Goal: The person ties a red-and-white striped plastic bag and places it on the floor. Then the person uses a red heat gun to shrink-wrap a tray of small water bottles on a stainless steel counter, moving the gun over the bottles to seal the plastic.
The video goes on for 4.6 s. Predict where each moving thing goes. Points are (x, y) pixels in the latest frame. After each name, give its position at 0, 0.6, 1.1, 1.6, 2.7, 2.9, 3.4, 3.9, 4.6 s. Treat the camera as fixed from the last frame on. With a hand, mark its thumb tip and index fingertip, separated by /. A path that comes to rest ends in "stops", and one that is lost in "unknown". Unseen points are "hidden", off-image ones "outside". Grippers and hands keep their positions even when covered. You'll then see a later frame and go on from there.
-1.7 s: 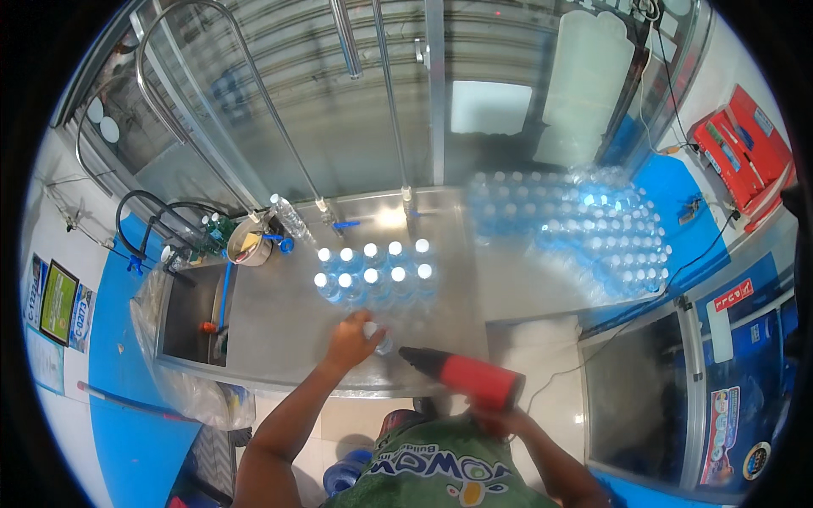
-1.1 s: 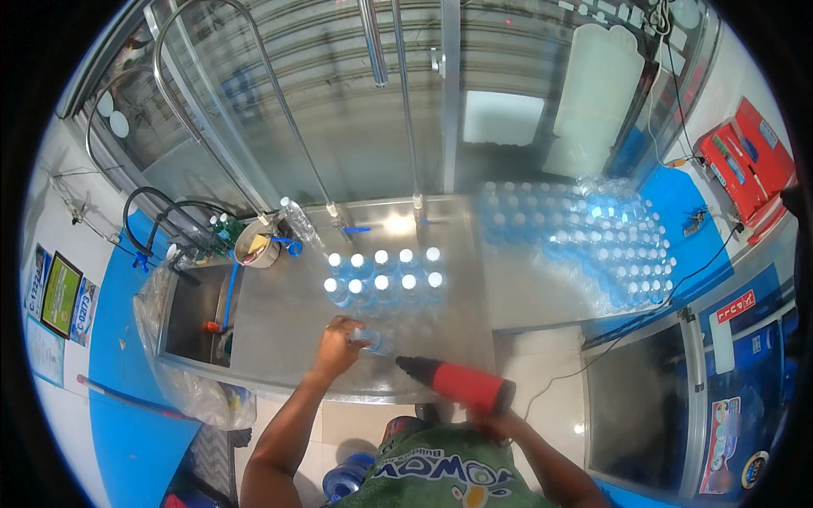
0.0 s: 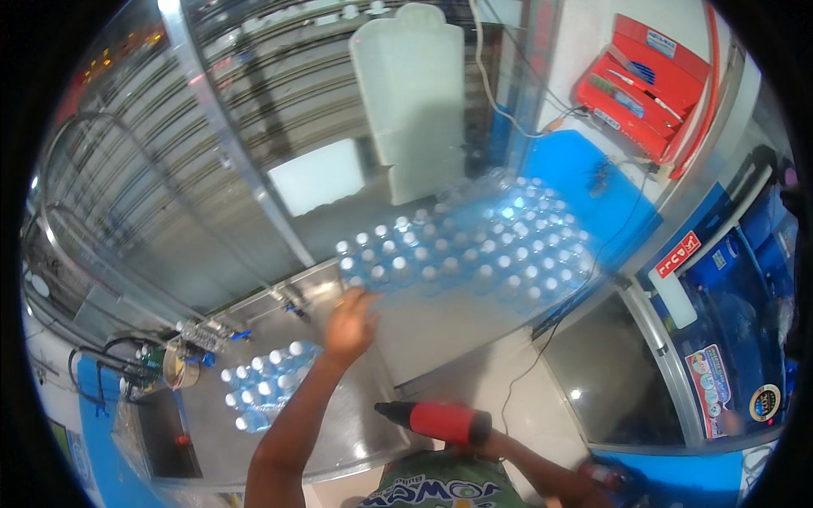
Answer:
red heat gun: (440, 422) (507, 403) (492, 396) (414, 440) (388, 444) (386, 444) (400, 436) (484, 416) (517, 396)
small white-capped water bottle: hidden (455, 201) (373, 273) (309, 414) (302, 424) (291, 419) (278, 420) (265, 420) (265, 420)
left hand: (378, 314)/(376, 297) (462, 234)/(473, 226) (356, 276)/(347, 258) (308, 416)/(298, 403) (304, 428)/(293, 413) (292, 423)/(280, 412) (278, 413)/(261, 403) (462, 254)/(477, 239) (446, 201)/(448, 187)
right hand: (451, 452)/(449, 441) (504, 433)/(505, 433) (489, 436)/(483, 419) (422, 473)/(418, 464) (399, 473)/(400, 466) (398, 473)/(402, 466) (415, 465)/(413, 453) (485, 445)/(484, 440) (514, 429)/(516, 426)

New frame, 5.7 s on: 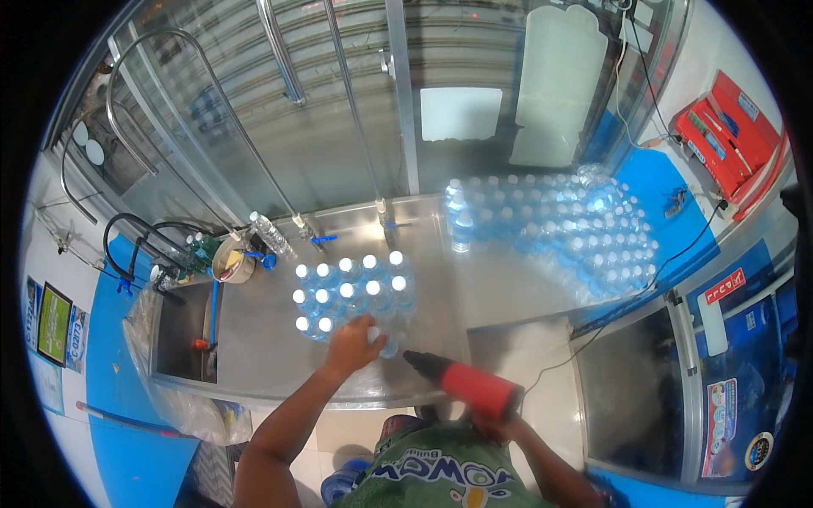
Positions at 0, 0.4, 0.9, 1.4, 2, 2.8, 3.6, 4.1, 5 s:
red heat gun: (473, 385) (460, 387) (456, 382) (489, 378) (586, 377) (576, 353) (487, 382) (482, 384) (506, 373)
small white-capped water bottle: (384, 342) (379, 340) (362, 325) stops
small white-capped water bottle: hidden hidden hidden hidden (591, 183) (536, 214) (400, 347) (401, 345) hidden
left hand: (386, 336)/(371, 326) (385, 341)/(371, 326) (358, 332)/(354, 313) (458, 287)/(458, 261) (589, 218)/(595, 219) (513, 213)/(509, 196) (404, 338)/(386, 329) (402, 353)/(390, 334) (456, 278)/(451, 256)
right hand: (472, 419)/(472, 416) (463, 420)/(462, 414) (459, 415)/(462, 413) (490, 412)/(488, 399) (578, 403)/(574, 402) (567, 388)/(561, 377) (492, 411)/(493, 410) (490, 417)/(484, 405) (515, 405)/(506, 385)

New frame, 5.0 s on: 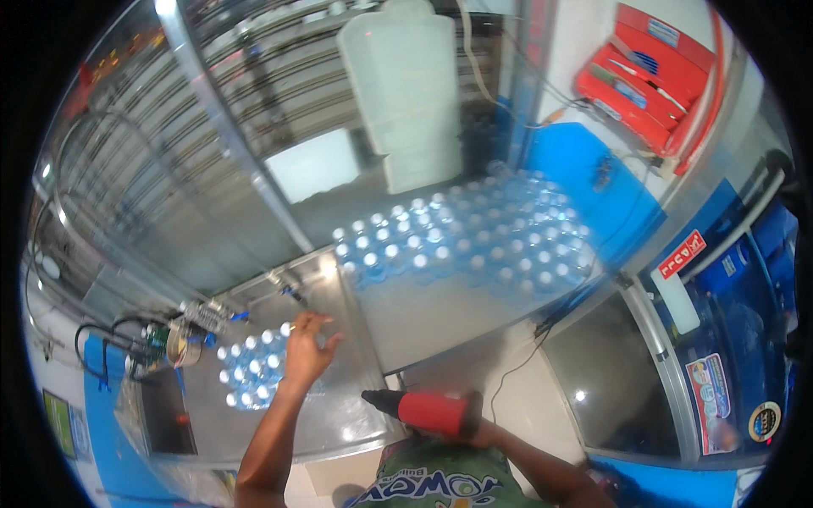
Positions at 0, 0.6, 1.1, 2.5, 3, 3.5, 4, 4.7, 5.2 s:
red heat gun: (429, 411) (523, 390) (514, 378) (417, 426) (429, 421) (461, 409) (506, 370) (459, 419) (409, 432)
small white-capped water bottle: hidden (505, 178) (480, 165) (319, 399) (319, 381) (311, 384) stops
small white-capped water bottle: hidden hidden hidden hidden hidden (425, 269) (419, 288) (348, 410) (312, 428)
left hand: (343, 336)/(332, 317) (515, 214)/(522, 213) (459, 176)/(461, 161) (332, 400)/(318, 384) (324, 387)/(317, 369) (360, 345)/(352, 318) (409, 297)/(414, 285) (344, 413)/(340, 401) (309, 418)/(294, 419)
right hand: (443, 442)/(434, 422) (517, 419)/(514, 397) (514, 410)/(511, 399) (423, 458)/(423, 448) (435, 453)/(435, 445) (469, 438)/(466, 428) (506, 405)/(508, 402) (468, 452)/(464, 444) (424, 461)/(421, 451)

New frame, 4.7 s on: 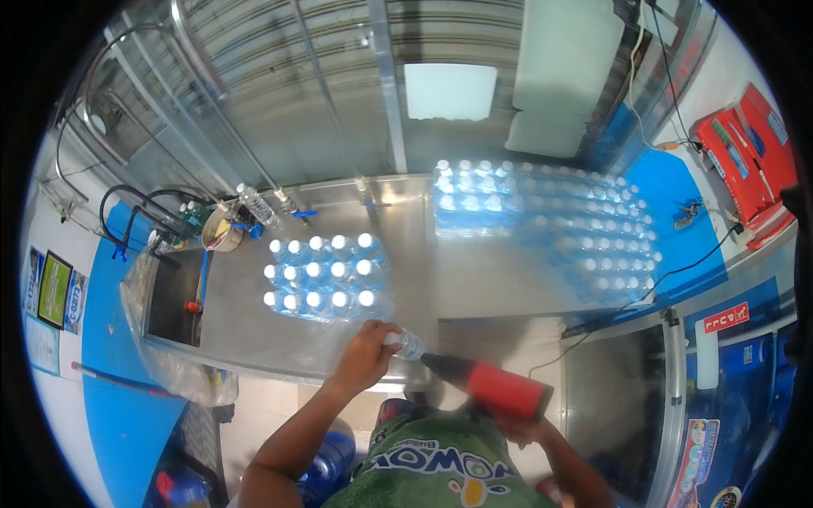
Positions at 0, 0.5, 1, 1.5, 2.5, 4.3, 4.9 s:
red heat gun: (497, 387) (445, 385) (432, 387) (409, 386) (535, 373) (423, 404) (456, 397)
small white-capped water bottle: (405, 344) (351, 353) (346, 351) (284, 327) (276, 325) stops
small white-capped water bottle: (447, 218) (447, 218) (447, 218) (447, 218) (439, 213) (342, 356) (317, 342)
left hand: (397, 346)/(396, 332) (349, 341)/(331, 337) (343, 357)/(334, 338) (287, 328)/(276, 314) (441, 221)/(444, 206) (347, 357)/(332, 337) (331, 327)/(304, 300)
right hand: (494, 423)/(491, 414) (450, 419)/(448, 408) (440, 418)/(443, 412) (412, 420)/(419, 414) (526, 402)/(527, 397) (424, 439)/(426, 427) (455, 432)/(457, 411)

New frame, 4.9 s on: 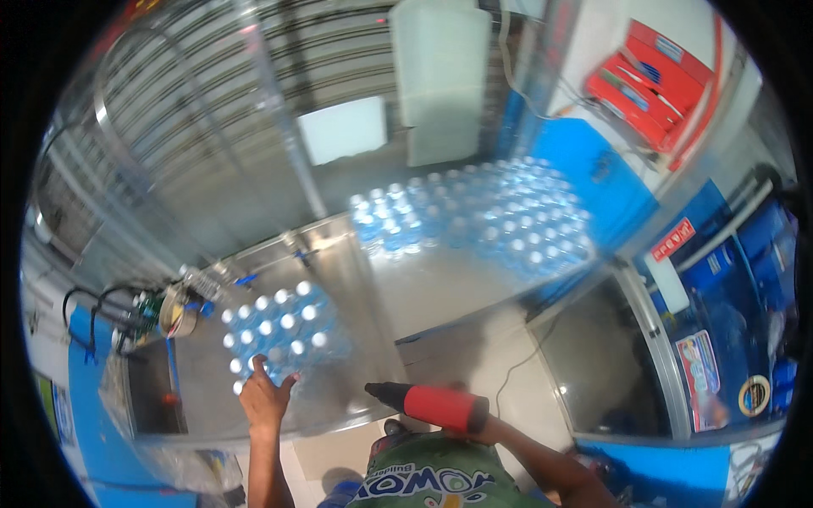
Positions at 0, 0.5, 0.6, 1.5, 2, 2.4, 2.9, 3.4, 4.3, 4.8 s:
red heat gun: (436, 406) (529, 379) (535, 375) (482, 391) (429, 417) (409, 419) (423, 413) (492, 380) (496, 384) (445, 425)
small white-capped water bottle: (291, 394) (268, 389) stops
small white-capped water bottle: (471, 228) (471, 228) (471, 228) (393, 361) (325, 404) (311, 395) (299, 389) (286, 382) stops
small white-capped water bottle: hidden hidden hidden hidden hidden hidden hidden (459, 233) (412, 335) (348, 393)
left hand: (299, 377)/(267, 359) (481, 256)/(489, 234) (482, 255)/(491, 237) (384, 366)/(382, 353) (329, 392)/(313, 388) (317, 384)/(299, 380) (300, 364)/(272, 359) (447, 250)/(450, 228) (410, 329)/(407, 317) (354, 382)/(339, 376)
right hand: (448, 438)/(442, 419) (523, 406)/(521, 400) (529, 405)/(525, 397) (488, 423)/(496, 424) (439, 448)/(441, 443) (420, 446)/(427, 446) (436, 443)/(434, 434) (492, 410)/(493, 408) (497, 417)/(498, 417) (452, 455)/(454, 449)

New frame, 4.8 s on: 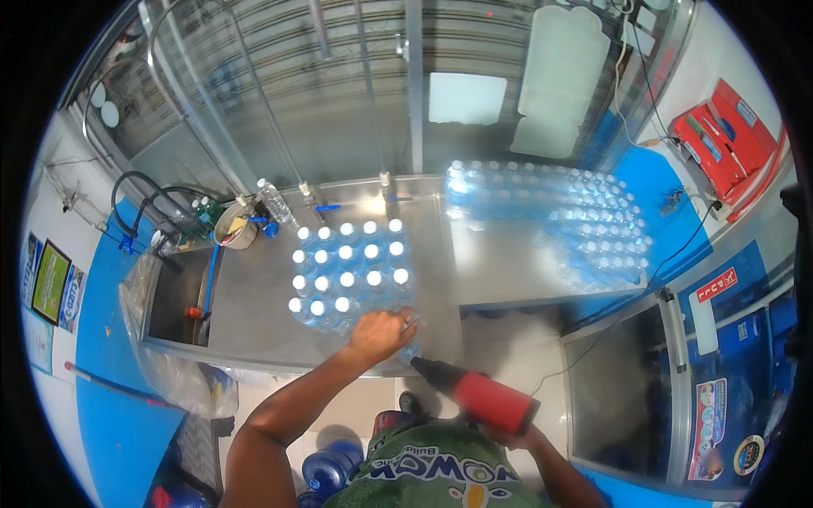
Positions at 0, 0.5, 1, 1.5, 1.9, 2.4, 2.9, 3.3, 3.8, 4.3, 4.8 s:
red heat gun: (484, 398) (465, 389) (473, 386) (542, 369) (583, 355) (574, 337) (517, 384) (485, 396) (493, 392) (534, 365) (572, 347)
small white-capped water bottle: (408, 338) (386, 320) (380, 314) (374, 307) (374, 307) (374, 307) (374, 307) (374, 307) (374, 307) (374, 307) hidden
small white-capped water bottle: hidden hidden hidden (564, 221) (552, 223) (529, 260) (450, 321) (411, 336) hidden hidden hidden
left hand: (418, 327)/(403, 319) (400, 317)/(376, 308) (388, 305)/(360, 295) (534, 250)/(534, 225) (547, 232)/(552, 224) (520, 263)/(524, 253) (458, 311)/(445, 301) (421, 332)/(402, 323) (417, 308)/(395, 301) (473, 259)/(465, 240) (467, 225)/(472, 213)
right hand: (482, 428)/(484, 424) (464, 422)/(470, 423) (474, 420)/(472, 412) (534, 397)/(533, 398) (571, 379)/(568, 376) (563, 367)/(561, 367) (516, 417)/(515, 416) (484, 427)/(482, 416) (491, 419)/(491, 409) (530, 392)/(529, 373) (568, 371)/(567, 367)

